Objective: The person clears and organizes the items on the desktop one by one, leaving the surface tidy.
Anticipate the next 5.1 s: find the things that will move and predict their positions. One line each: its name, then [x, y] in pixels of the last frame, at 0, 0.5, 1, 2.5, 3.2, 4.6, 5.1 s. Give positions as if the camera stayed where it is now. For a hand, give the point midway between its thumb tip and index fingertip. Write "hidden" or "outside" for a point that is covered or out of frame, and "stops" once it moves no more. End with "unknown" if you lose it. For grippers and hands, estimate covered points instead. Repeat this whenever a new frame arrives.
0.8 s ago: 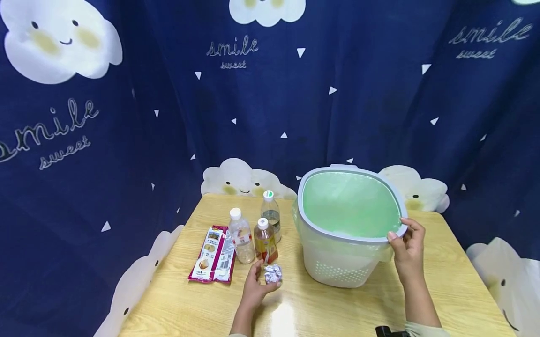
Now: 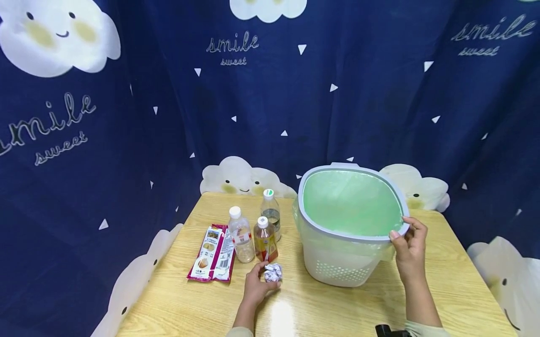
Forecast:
crumpled white paper ball: [273, 272] [277, 275] [275, 271] [270, 243] [270, 231] [281, 196] [294, 184]
left hand: [276, 274] [279, 275] [278, 272] [272, 243] [271, 230] [287, 195] [299, 183]

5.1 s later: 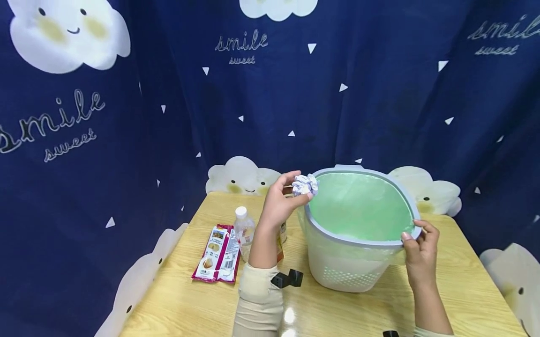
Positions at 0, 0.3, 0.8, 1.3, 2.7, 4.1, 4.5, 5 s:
crumpled white paper ball: [305, 185] [310, 179] [324, 174] [338, 179] [350, 187] hidden hidden hidden
left hand: [308, 184] [313, 178] [326, 173] [339, 179] [352, 183] [324, 184] [320, 195] [305, 214]

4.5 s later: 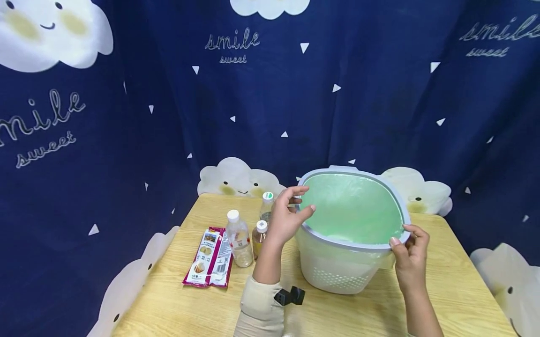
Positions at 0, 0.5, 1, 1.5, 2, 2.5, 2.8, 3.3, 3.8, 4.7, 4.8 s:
clear water bottle with white cap and red label: [240, 241] [240, 241] [240, 241] [240, 241] [240, 241] [240, 241] [238, 239] [237, 237] [232, 238] [231, 233] [232, 233]
left hand: [313, 198] [298, 217] [280, 227] [260, 232] [245, 236] [237, 232] [238, 231] [238, 229] [232, 228] [228, 224] [228, 224]

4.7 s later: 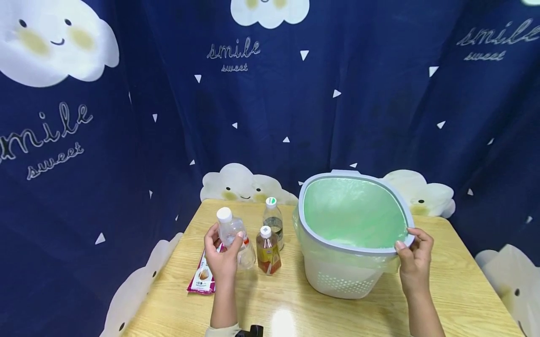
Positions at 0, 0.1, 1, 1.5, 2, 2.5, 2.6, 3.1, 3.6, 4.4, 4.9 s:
clear water bottle with white cap and red label: [235, 239] [237, 239] [247, 231] [249, 216] [254, 199] [272, 180] [275, 175] [298, 168] [316, 171] [336, 171] [339, 185]
left hand: [232, 230] [232, 229] [243, 221] [246, 208] [256, 188] [274, 164] [276, 160] [292, 147] [319, 144] [342, 145] [348, 163]

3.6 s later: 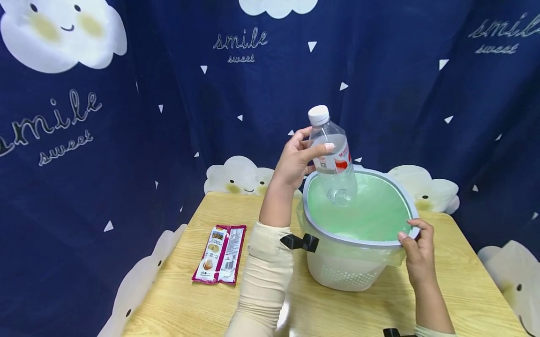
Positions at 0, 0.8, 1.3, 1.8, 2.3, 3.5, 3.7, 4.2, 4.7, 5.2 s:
clear water bottle with white cap and red label: [332, 158] [353, 159] [351, 175] [353, 188] [339, 218] stops
left hand: [327, 137] [350, 139] [355, 157] [356, 169] [355, 167] [335, 187] [329, 193] [312, 209] [300, 220] [283, 230]

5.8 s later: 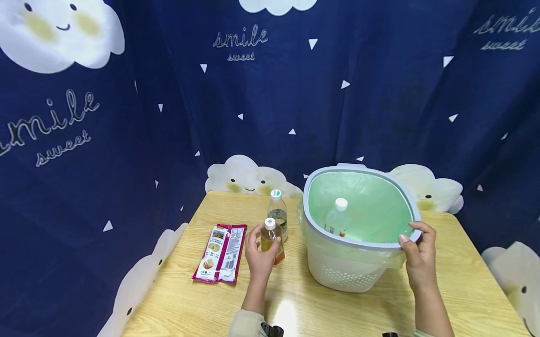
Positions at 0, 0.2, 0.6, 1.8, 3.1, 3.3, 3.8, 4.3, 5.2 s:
small tea bottle with yellow and red label: [272, 242] [272, 242] [272, 241] [268, 240] [269, 218] [271, 215] [268, 202] [273, 191] [296, 173]
left hand: [274, 231] [272, 230] [273, 232] [265, 230] [267, 206] [270, 203] [267, 188] [270, 175] [292, 156]

